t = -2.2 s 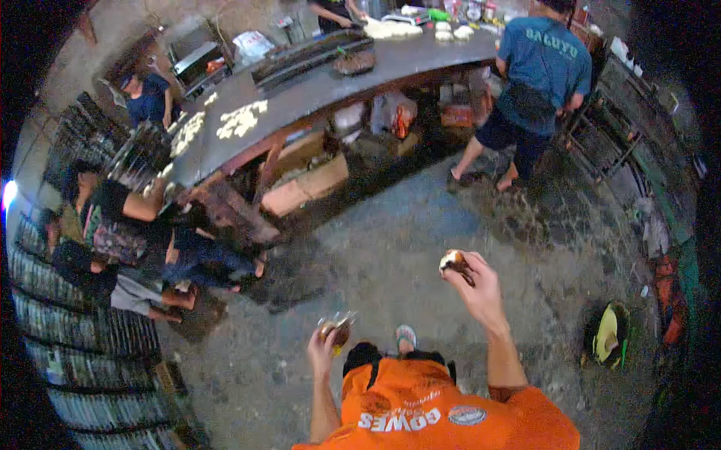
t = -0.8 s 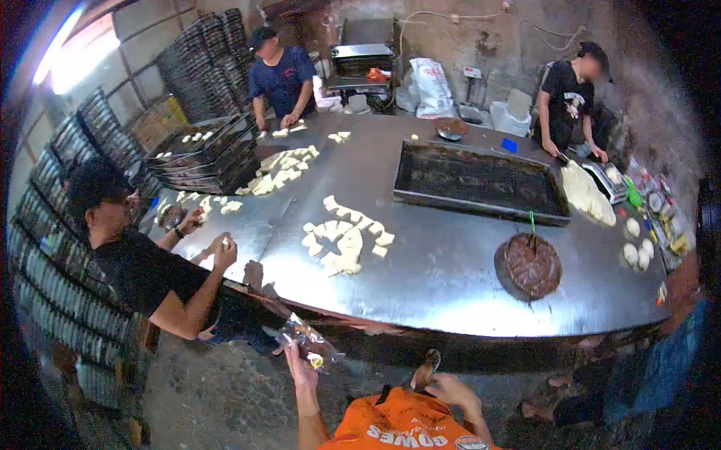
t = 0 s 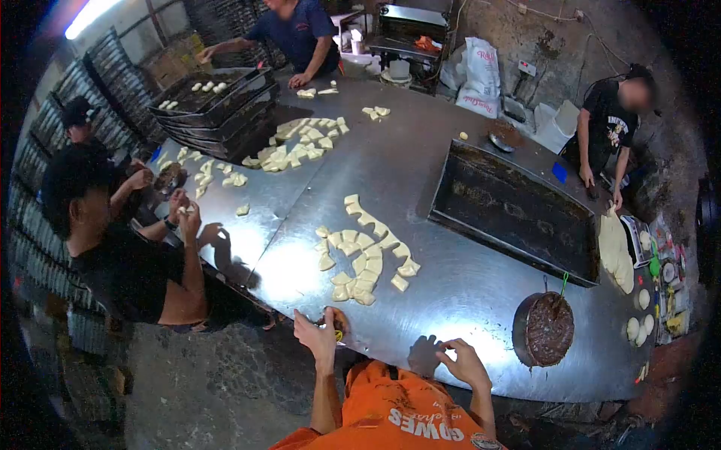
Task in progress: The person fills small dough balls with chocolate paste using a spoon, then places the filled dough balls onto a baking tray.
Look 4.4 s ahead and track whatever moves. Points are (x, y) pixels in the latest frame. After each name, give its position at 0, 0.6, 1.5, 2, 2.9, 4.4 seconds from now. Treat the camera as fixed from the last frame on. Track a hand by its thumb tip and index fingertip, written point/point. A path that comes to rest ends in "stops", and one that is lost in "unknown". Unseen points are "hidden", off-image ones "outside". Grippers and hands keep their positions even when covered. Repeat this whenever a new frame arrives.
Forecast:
left hand: (330, 311)/(293, 310) (307, 317)/(279, 317) (387, 298)/(375, 285) (413, 298)/(412, 286) (407, 347)/(401, 338) (405, 321)/(398, 314)
right hand: (439, 354)/(443, 348) (460, 395)/(455, 392) (468, 395)/(461, 388) (421, 268)/(421, 259) (440, 346)/(441, 341) (451, 327)/(451, 323)

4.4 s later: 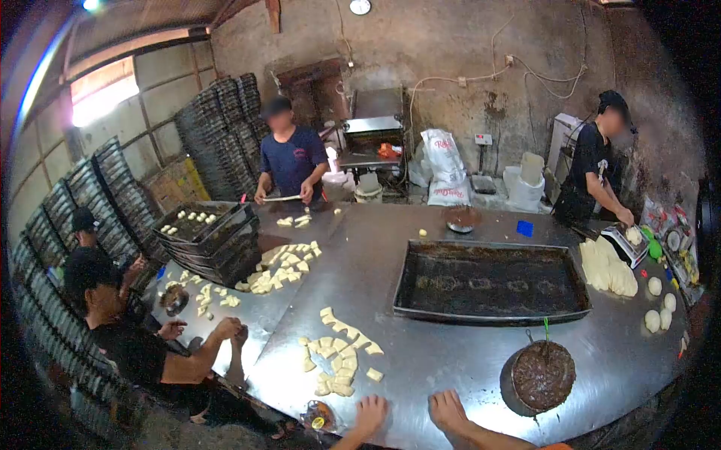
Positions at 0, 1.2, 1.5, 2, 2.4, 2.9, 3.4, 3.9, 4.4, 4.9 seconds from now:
small dough ball: hidden (439, 363) (430, 350) stops
small dough ball: hidden hidden (371, 372) (387, 366) stops
left hand: (389, 406)/(382, 402) (387, 371)/(382, 362) (354, 389)/(341, 380) (362, 404)/(357, 399) (407, 416)/(403, 411) (405, 424)/(403, 417) (389, 392)/(382, 390) (404, 414)/(400, 408) (373, 386)/(354, 375) (376, 426)/(358, 410)
right hand: (433, 403)/(433, 400) (430, 366)/(432, 358) (380, 377)/(378, 368) (422, 412)/(421, 398) (428, 412)/(431, 410) (436, 429)/(437, 421) (448, 400)/(448, 399) (443, 420)/(446, 413) (446, 384)/(448, 376) (436, 409)/(436, 403)

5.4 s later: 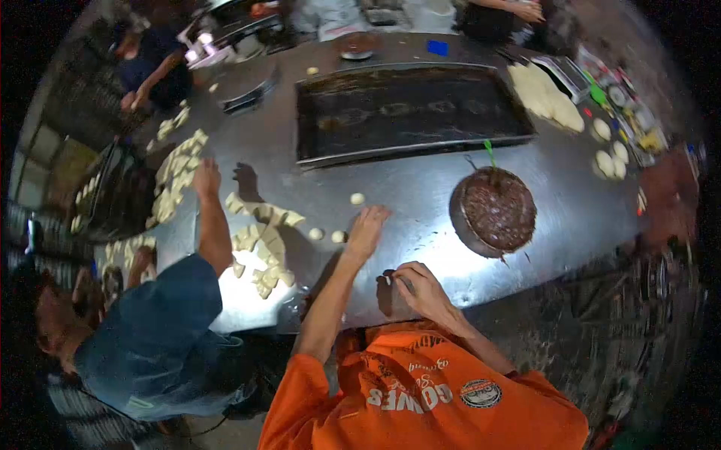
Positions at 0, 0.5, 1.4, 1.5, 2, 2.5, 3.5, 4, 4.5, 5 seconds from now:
small dough ball: (398, 234) (424, 251) (486, 230) (485, 229) (460, 241) (419, 228) (367, 257) (374, 265) hidden hidden
left hand: (380, 227)/(388, 212) (422, 257)/(422, 246) (416, 252)/(416, 240) (411, 250)/(411, 240) (448, 233)/(447, 213) (380, 218)/(394, 205) (371, 260)/(366, 251) (330, 287)/(315, 271) (322, 286)/(316, 275) (346, 246)/(342, 235)
right hand: (400, 283)/(399, 277) (429, 257)/(429, 241) (489, 233)/(487, 227) (487, 232)/(485, 226) (474, 235)/(467, 228) (424, 251)/(433, 217) (379, 256)/(378, 243) (386, 268)/(385, 263) (370, 277)/(363, 272) (379, 256)/(377, 250)

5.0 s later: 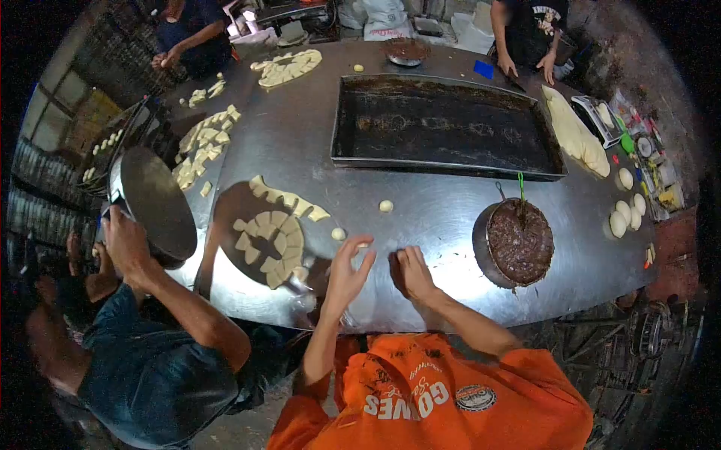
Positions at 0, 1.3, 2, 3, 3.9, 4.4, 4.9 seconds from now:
small dough ball: (385, 206) (403, 248) (502, 256) (436, 246) (396, 260) (396, 280) hidden
left hand: (372, 253)/(370, 241) (401, 253)/(398, 245) (456, 279)/(455, 256) (405, 235)/(412, 216) (391, 265)/(394, 250) (314, 286)/(309, 270) (306, 292)/(305, 280)
right hand: (397, 267)/(397, 260) (414, 254)/(408, 240) (504, 260)/(502, 253) (454, 265)/(450, 242) (405, 267)/(405, 251) (403, 274)/(402, 269) (385, 294)/(379, 287)

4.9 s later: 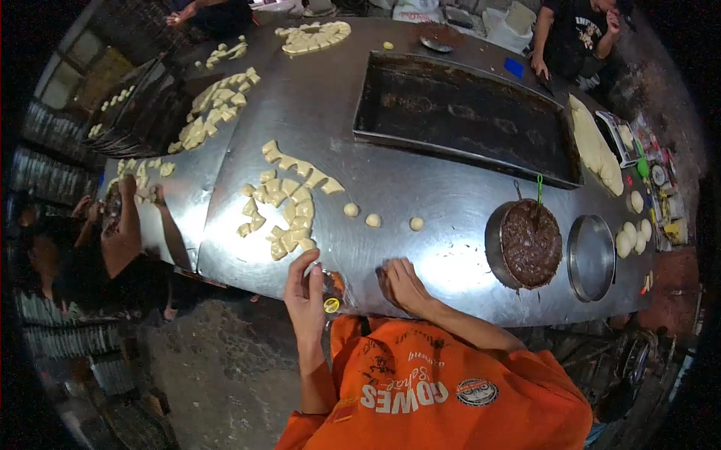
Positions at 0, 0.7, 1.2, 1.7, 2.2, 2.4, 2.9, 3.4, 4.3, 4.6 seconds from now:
small dough ball: (373, 219) (373, 219) (375, 221) (408, 232) (481, 269) (516, 254) (509, 256) (485, 279) (434, 246) (408, 244)
left hand: (316, 268)/(315, 255) (375, 222)/(376, 207) (372, 230)/(382, 215) (407, 238)/(404, 226) (461, 273)/(464, 259) (462, 259)/(462, 245) (460, 250)/(462, 239) (484, 267)/(487, 247) (427, 248)/(430, 224) (404, 250)/(408, 234)
right hand: (392, 278)/(387, 270) (402, 274)/(402, 267) (428, 250)/(432, 234) (412, 239)/(409, 220) (491, 272)/(485, 260) (516, 260)/(519, 250) (514, 254)/(511, 249) (509, 285)/(499, 272) (443, 253)/(445, 243) (423, 251)/(426, 240)

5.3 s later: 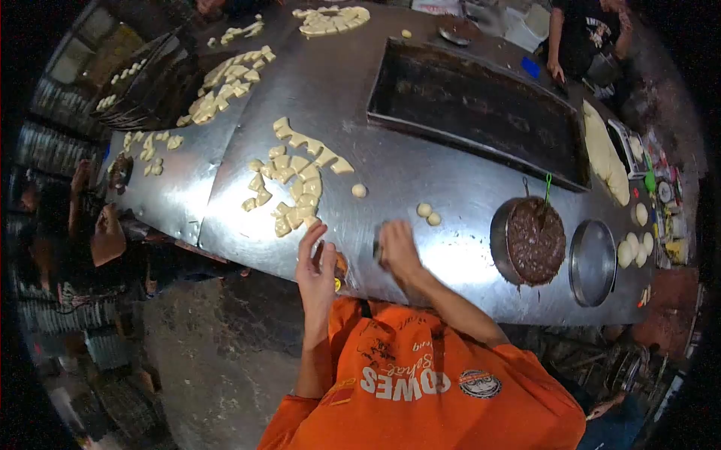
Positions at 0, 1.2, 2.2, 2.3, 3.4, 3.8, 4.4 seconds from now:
small dough ball: (358, 190) (362, 187) (386, 220) (408, 225) (514, 251) (475, 250) (441, 215)
left hand: (330, 245)/(324, 228) (361, 192)/(366, 179) (380, 223)/(383, 215) (403, 230)/(402, 218) (455, 244)/(457, 232) (468, 235)/(471, 216) (432, 240)/(436, 202)
right hand: (388, 245)/(386, 240) (402, 257)/(401, 248) (421, 231)/(430, 218) (417, 234)/(418, 215) (515, 253)/(515, 248) (490, 252)/(485, 240) (447, 238)/(445, 224)

